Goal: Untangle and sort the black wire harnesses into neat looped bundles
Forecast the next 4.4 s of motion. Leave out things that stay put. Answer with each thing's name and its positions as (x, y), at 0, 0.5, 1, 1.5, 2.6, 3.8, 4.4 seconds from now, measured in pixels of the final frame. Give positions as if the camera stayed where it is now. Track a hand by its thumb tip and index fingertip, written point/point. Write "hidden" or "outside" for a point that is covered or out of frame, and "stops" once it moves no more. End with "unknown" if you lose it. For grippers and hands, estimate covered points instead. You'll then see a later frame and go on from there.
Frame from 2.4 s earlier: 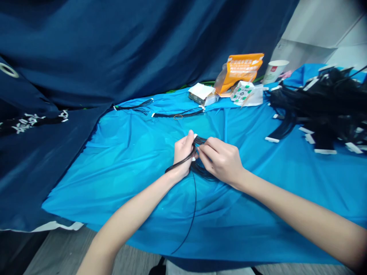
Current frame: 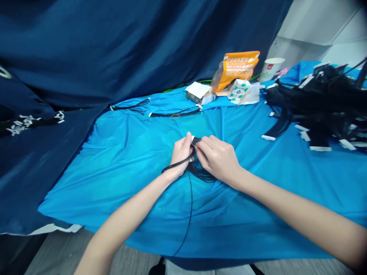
black wire harness with white connectors: (198, 163) (198, 163) (197, 162) (198, 163) (193, 150) (195, 154) (196, 155)
left hand: (191, 132)/(191, 147) (192, 133)/(193, 147) (190, 132)/(191, 148) (191, 134)/(193, 149) (172, 124)/(178, 140) (178, 129)/(185, 145) (180, 129)/(185, 146)
right hand: (197, 148)/(200, 152) (197, 148)/(198, 152) (197, 147)/(196, 150) (198, 149)/(196, 153) (199, 139)/(198, 139) (199, 148)/(197, 154) (198, 147)/(198, 156)

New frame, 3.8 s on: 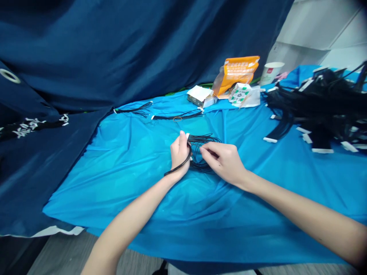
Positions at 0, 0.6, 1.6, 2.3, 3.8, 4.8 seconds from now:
black wire harness with white connectors: (198, 156) (199, 157) (199, 157) (202, 163) (231, 129) (226, 123)
left hand: (182, 131)/(188, 148) (183, 132)/(188, 148) (184, 131)/(190, 147) (192, 135)/(192, 152) (210, 148)/(209, 128) (193, 132)/(197, 139)
right hand: (202, 150)/(200, 156) (202, 149)/(202, 158) (201, 151)/(202, 159) (201, 153)/(204, 162) (266, 95)/(263, 101) (251, 101)/(252, 97)

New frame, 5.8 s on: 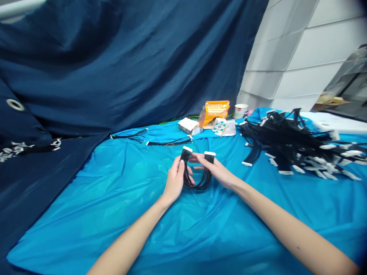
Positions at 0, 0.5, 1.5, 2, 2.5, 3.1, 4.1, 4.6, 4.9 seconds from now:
black wire harness with white connectors: (197, 177) (201, 180) (205, 174) (207, 172) (205, 179) (204, 181) (203, 181) (205, 179) (206, 177)
left hand: (185, 161)/(188, 155) (197, 170)/(198, 165) (208, 193)/(205, 190) (203, 184)/(207, 187) (178, 158)/(181, 163) (179, 162)/(187, 171) (190, 164)/(189, 168) (194, 166)/(196, 176) (191, 167)/(198, 178)
right hand: (197, 156)/(189, 155) (194, 160)/(185, 159) (199, 153)/(192, 156) (202, 152)/(195, 154) (196, 157)/(191, 162) (194, 163)/(190, 164) (194, 164)/(190, 164) (196, 161)/(192, 160) (198, 160)/(193, 161)

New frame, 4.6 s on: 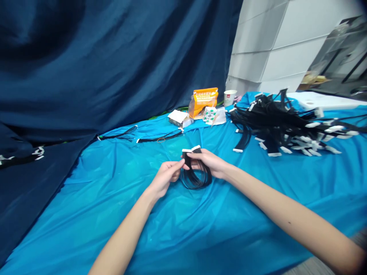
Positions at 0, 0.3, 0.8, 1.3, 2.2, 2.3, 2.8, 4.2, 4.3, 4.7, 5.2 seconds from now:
left hand: (184, 160)/(188, 169) (181, 161)/(189, 172) (178, 160)/(176, 142) (171, 155)/(165, 137) (181, 161)/(183, 164) (181, 161)/(185, 162) (182, 160)/(182, 159) (173, 156)/(171, 149) (173, 156)/(172, 150) (176, 161)/(173, 142) (167, 151)/(170, 152)
right hand: (187, 155)/(183, 154) (189, 153)/(184, 155) (189, 147)/(183, 156) (190, 145)/(184, 157) (189, 145)/(192, 156) (190, 145)/(192, 155) (189, 145)/(191, 156) (191, 144)/(183, 155) stops

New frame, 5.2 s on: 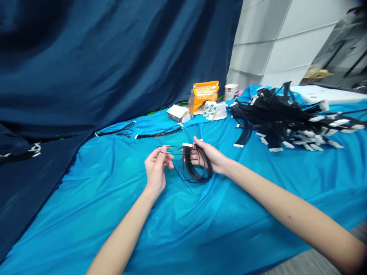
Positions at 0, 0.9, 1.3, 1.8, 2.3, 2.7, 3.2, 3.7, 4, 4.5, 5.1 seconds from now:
left hand: (166, 147)/(170, 148) (176, 155)/(177, 150) (181, 156)/(180, 154) (182, 157)/(183, 155) (185, 158)/(181, 159) (186, 158)/(182, 160) (179, 155)/(181, 155) (176, 153)/(178, 150) (164, 143)/(176, 146) (166, 149)/(169, 140) (178, 154)/(172, 143)
right hand: (193, 138)/(185, 150) (192, 139)/(187, 150) (189, 142)/(187, 153) (189, 142)/(184, 154) (187, 144)/(184, 156) (187, 144)/(185, 156) (191, 141)/(184, 153) stops

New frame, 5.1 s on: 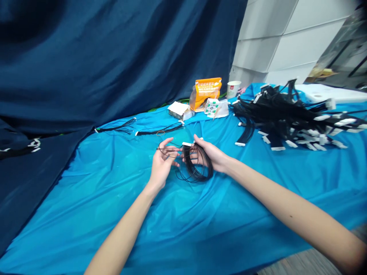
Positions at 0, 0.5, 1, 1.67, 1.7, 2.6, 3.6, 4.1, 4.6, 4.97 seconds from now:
left hand: (179, 151)/(173, 140) (174, 149)/(172, 141) (171, 150)/(169, 142) (165, 147)/(172, 149) (165, 147)/(172, 150) (169, 146)/(175, 150) (171, 145)/(163, 148) (168, 146)/(176, 151) (176, 152)/(182, 160) (165, 146)/(178, 145)

